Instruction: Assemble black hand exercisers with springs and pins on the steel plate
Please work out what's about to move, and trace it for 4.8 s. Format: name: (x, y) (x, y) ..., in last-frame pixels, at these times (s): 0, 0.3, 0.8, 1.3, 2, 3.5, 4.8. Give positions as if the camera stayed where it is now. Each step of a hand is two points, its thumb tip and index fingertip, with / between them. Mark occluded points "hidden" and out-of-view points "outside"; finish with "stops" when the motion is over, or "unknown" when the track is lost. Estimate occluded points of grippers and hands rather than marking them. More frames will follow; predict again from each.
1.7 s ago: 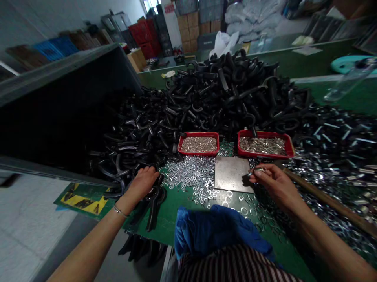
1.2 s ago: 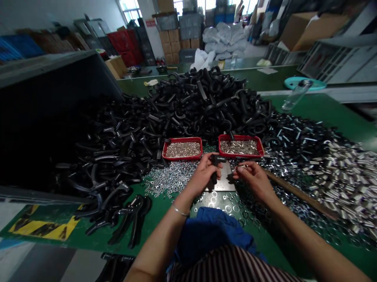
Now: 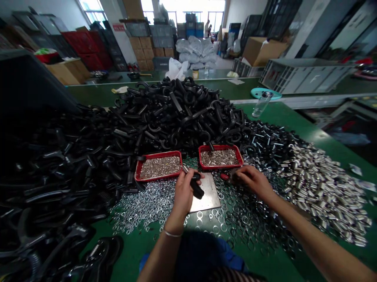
black exerciser handle: (196, 186) (204, 194) (202, 194) (201, 184) (203, 191) (199, 186) (205, 189)
metal coil spring: (186, 169) (196, 173) (193, 175) (193, 175) (193, 175) (193, 173) (198, 177)
black-knobbed adjusting screw: hidden hidden (251, 160) (207, 176) (205, 183) (201, 180) (208, 189)
left hand: (194, 171)/(196, 173) (202, 173)/(203, 178) (201, 175)/(202, 180) (199, 176)/(202, 176) (199, 175)/(202, 178) (197, 174)/(198, 176) (202, 178)/(203, 181)
right hand: (238, 173)/(237, 174) (258, 165)/(256, 167) (253, 160)/(253, 161) (212, 179)/(212, 174) (213, 192)/(205, 179) (205, 186)/(204, 183) (209, 183)/(209, 200)

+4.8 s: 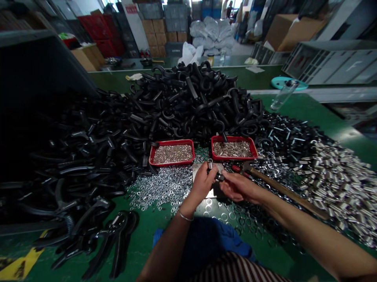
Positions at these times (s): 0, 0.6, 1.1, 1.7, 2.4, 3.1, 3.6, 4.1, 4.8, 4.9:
wooden-handled claw hammer: (279, 187) (279, 187) (280, 183) (274, 182) (250, 181) (261, 197) stops
black exerciser handle: (217, 178) (213, 176) (211, 175) (211, 176) (211, 178) (219, 203) (221, 205) (232, 197) (234, 193) (234, 193)
black hooked exerciser handle: hidden hidden hidden hidden hidden hidden (190, 121) (210, 158) (217, 189) (217, 189)
metal coil spring: (210, 166) (215, 168) (218, 170) (218, 170) (221, 176) (225, 182) (227, 183) (233, 175) (229, 167) (230, 167)
left hand: (216, 167)/(217, 170) (221, 171)/(219, 169) (225, 146)/(226, 149) (212, 167)/(210, 168) (218, 185)/(210, 161) (183, 131)/(183, 120) (187, 126)/(191, 128) (209, 152)/(206, 151) (221, 161)/(224, 169) (221, 162)/(225, 169)
right hand: (224, 172)/(221, 189) (248, 190)/(245, 191) (269, 182)/(268, 181) (265, 184)/(269, 185) (239, 181)/(230, 166) (229, 183)/(223, 186) (226, 183)/(222, 188) (235, 175)/(231, 178) (233, 169)/(237, 176) (232, 169)/(236, 176)

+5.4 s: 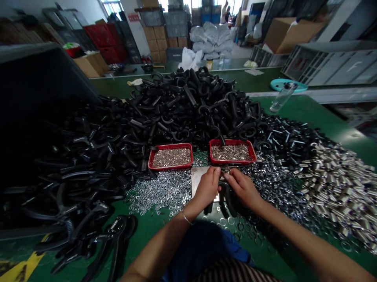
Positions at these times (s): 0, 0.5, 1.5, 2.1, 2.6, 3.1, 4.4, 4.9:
wooden-handled claw hammer: (252, 201) (252, 201) (252, 201) (252, 201) (252, 201) (258, 205) (266, 195) (256, 200)
black exerciser handle: (229, 199) (226, 214) (215, 195) (215, 195) (215, 195) (214, 195) (218, 193) (217, 193)
black hooked exerciser handle: (213, 194) (219, 209) (210, 180) (205, 184) (205, 184) (209, 176) (213, 179) (213, 180)
metal coil spring: (225, 174) (227, 188) hidden hidden hidden hidden hidden hidden
left hand: (220, 168)/(222, 174) (220, 185)/(222, 184) (218, 162)/(214, 162) (222, 148)/(223, 147) (199, 173)/(199, 172) (213, 177)/(212, 180) (215, 195)/(210, 172) (216, 195)/(211, 171)
right hand: (225, 174)/(229, 181) (224, 192)/(222, 197) (229, 152)/(229, 152) (233, 165)/(229, 164) (221, 167)/(222, 171) (229, 175)/(232, 170) (246, 190)/(239, 179) (241, 194)/(234, 187)

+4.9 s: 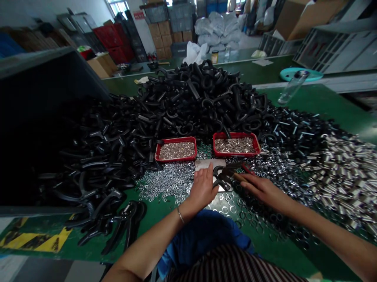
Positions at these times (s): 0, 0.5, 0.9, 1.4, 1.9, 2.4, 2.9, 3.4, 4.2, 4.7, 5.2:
wooden-handled claw hammer: (256, 188) (307, 174) (303, 174) stops
red-handled screwdriver: (250, 171) (250, 171) (249, 155) (224, 157) (221, 150) (229, 160) (217, 161) (240, 159) hidden hidden hidden
black exerciser handle: (220, 183) (207, 178) (208, 175) (208, 175) (207, 177) (208, 176) (207, 175) (208, 177) (207, 183) stops
black hooked exerciser handle: (216, 172) (220, 182) stops
left hand: (219, 185)/(213, 162) (211, 179)/(211, 169) (214, 177)/(210, 170) (214, 178)/(209, 170) (215, 178)/(210, 170) (214, 179)/(209, 170) (214, 179)/(210, 170) (215, 181)/(209, 170) (172, 147)/(173, 147) (180, 149)/(181, 148) (213, 173)/(210, 173)
right hand: (242, 184)/(236, 177) (261, 168)/(262, 167) (243, 162)/(245, 160) (220, 159)/(221, 160) (220, 148)/(217, 154) (224, 162)/(225, 162) (213, 167)/(216, 166) (235, 163)/(238, 165) (184, 148)/(184, 149) (190, 142)/(187, 142) (219, 172)/(220, 174)

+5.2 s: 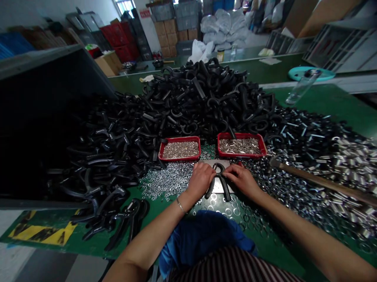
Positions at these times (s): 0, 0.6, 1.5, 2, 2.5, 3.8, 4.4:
wooden-handled claw hammer: (315, 179) (315, 179) (319, 180) (300, 183) (250, 185) (261, 186) (245, 170)
black exerciser handle: (211, 186) (211, 184) (210, 183) (210, 183) (210, 183) (211, 186) (214, 179)
left hand: (217, 174)/(214, 174) (206, 171)/(207, 167) (179, 150)/(178, 149) (176, 144)/(178, 144) (195, 157)/(195, 158) (217, 166)/(217, 167) (218, 184)/(218, 178)
right hand: (224, 173)/(224, 175) (217, 176)/(218, 176) (285, 173)/(288, 174) (284, 181)/(287, 182) (237, 180)/(239, 186) (250, 179)/(249, 188) (234, 167)/(238, 172)

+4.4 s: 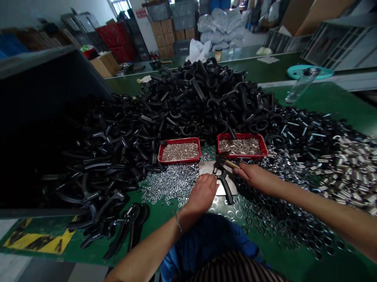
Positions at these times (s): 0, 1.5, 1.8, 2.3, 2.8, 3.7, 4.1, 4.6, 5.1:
wooden-handled claw hammer: (247, 172) hidden (352, 182) (342, 187) stops
black exerciser handle: (215, 181) (109, 240) hidden hidden hidden hidden hidden hidden hidden
black hooked exerciser handle: (227, 187) (130, 236) hidden hidden hidden hidden hidden hidden hidden
metal coil spring: hidden hidden hidden hidden (266, 166) (243, 174) (236, 180) (234, 178) (237, 173)
left hand: (219, 186)/(218, 179) (164, 208)/(165, 207) (171, 203)/(170, 205) (206, 188)/(204, 185) (241, 185)/(237, 183) (235, 179)/(232, 177) (235, 182)/(233, 179) (199, 175)/(203, 171) (151, 138)/(154, 138)

